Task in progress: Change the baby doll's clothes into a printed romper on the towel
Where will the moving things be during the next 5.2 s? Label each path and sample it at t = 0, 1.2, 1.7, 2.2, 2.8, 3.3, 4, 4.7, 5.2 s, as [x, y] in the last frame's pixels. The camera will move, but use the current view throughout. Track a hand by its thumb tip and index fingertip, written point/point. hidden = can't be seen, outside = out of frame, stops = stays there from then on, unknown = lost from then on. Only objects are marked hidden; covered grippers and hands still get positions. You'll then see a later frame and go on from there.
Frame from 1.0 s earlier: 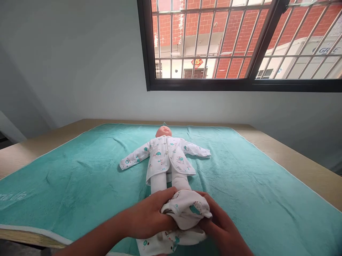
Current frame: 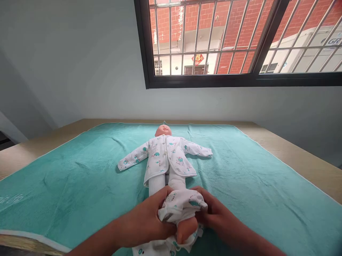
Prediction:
white printed baby pants: [176, 213] [170, 200] [170, 200] [170, 200] [170, 200] [170, 200] [174, 209] [168, 196] [166, 191]
white printed baby jacket: [167, 156] [167, 156] [167, 156] [167, 156] [166, 147] [165, 151] [159, 139] stops
baby doll: [167, 161] [165, 151] stops
left hand: [180, 234]/[181, 210] [116, 158]/[118, 157] unknown
right hand: [192, 214]/[188, 204] [216, 171]/[212, 174] unknown

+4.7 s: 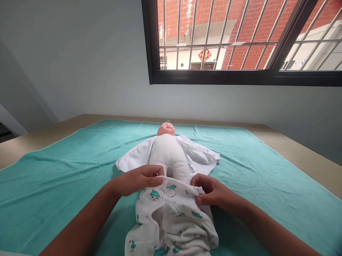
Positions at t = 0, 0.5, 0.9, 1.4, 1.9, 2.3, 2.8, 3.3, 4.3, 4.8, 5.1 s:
white printed baby pants: [171, 216] [168, 206] [165, 196] [166, 189] [171, 193] [172, 197] [169, 191] [168, 190] [169, 192] stops
left hand: [165, 178]/[157, 184] [146, 178]/[151, 169] [151, 163]/[147, 160] [153, 154]/[151, 153] [151, 159]/[151, 165] [154, 167]/[151, 166] [151, 152]/[149, 155] [155, 153]/[150, 157] [153, 157]/[151, 156] [155, 158]/[151, 160] [154, 157]/[151, 160]
right hand: [196, 197]/[195, 189] [193, 180]/[188, 160] [186, 164]/[180, 159] [185, 158]/[183, 157] [190, 163]/[187, 160] [190, 163]/[187, 159] unknown

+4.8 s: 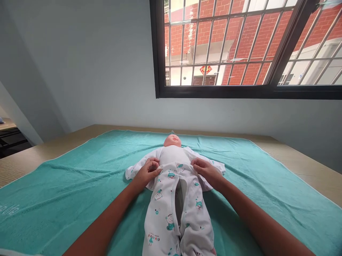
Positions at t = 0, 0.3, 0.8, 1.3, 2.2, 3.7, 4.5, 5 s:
white printed baby pants: [175, 206] [176, 206] [176, 206] [176, 205] [176, 195] [176, 192] [178, 187] [175, 186]
left hand: [162, 168]/[158, 171] [162, 168]/[158, 171] [161, 166]/[159, 170] [160, 165]/[162, 169] [166, 155]/[163, 157] [164, 158]/[160, 162] [161, 150]/[160, 154] [160, 156]/[159, 163]
right hand: [191, 166]/[193, 169] [189, 169]/[195, 171] [193, 171]/[197, 175] [190, 162]/[194, 169] [184, 154]/[188, 156] [189, 156]/[188, 158] [187, 150]/[189, 156] [186, 154]/[191, 162]

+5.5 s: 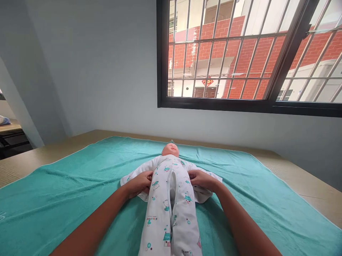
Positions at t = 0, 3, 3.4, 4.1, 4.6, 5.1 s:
white printed baby pants: [171, 202] [170, 206] [171, 199] [172, 193] [171, 195] [174, 194]
left hand: [158, 185]/[160, 179] [153, 166]/[155, 164] [162, 161]/[163, 160] [160, 156]/[162, 159] [156, 167]/[158, 168] [162, 172]/[158, 167]

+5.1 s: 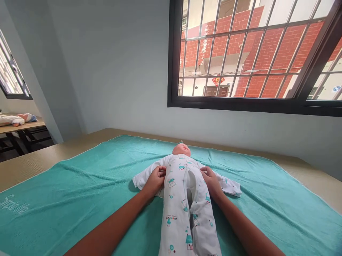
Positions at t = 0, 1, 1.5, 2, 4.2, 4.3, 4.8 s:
white printed baby pants: [186, 201] [187, 204] [189, 208] [191, 213] [178, 213] [178, 213] [191, 226]
baby doll: [184, 171] [184, 170] [185, 172] [186, 174] [181, 175] [181, 175] [189, 184]
left hand: [173, 176]/[169, 170] [175, 178]/[173, 173] [175, 180]/[171, 178] [172, 178]/[169, 177] [172, 177]/[171, 169] [169, 174]/[171, 169] [175, 190]/[176, 188]

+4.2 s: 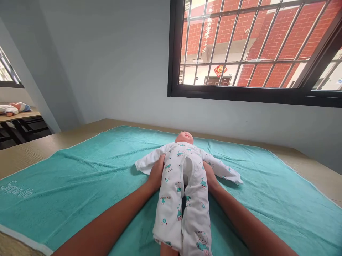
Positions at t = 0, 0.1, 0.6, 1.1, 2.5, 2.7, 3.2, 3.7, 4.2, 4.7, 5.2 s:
white printed baby pants: [183, 192] [182, 193] [194, 204] stops
white printed baby jacket: [185, 155] [185, 155] [187, 158] [187, 157] [190, 163] [191, 163] [192, 165] [192, 164] [192, 169] [192, 174] [193, 178]
baby doll: [184, 159] [183, 160] [192, 167] stops
left hand: [172, 165]/[171, 157] [170, 162]/[171, 157] [175, 177]/[176, 175] [172, 181]/[177, 174] [179, 199]/[188, 181] [179, 198]/[188, 192] [180, 201]/[189, 190] [181, 202]/[188, 175] [169, 188]/[166, 198] [160, 163]/[157, 162] [152, 157]/[146, 166]

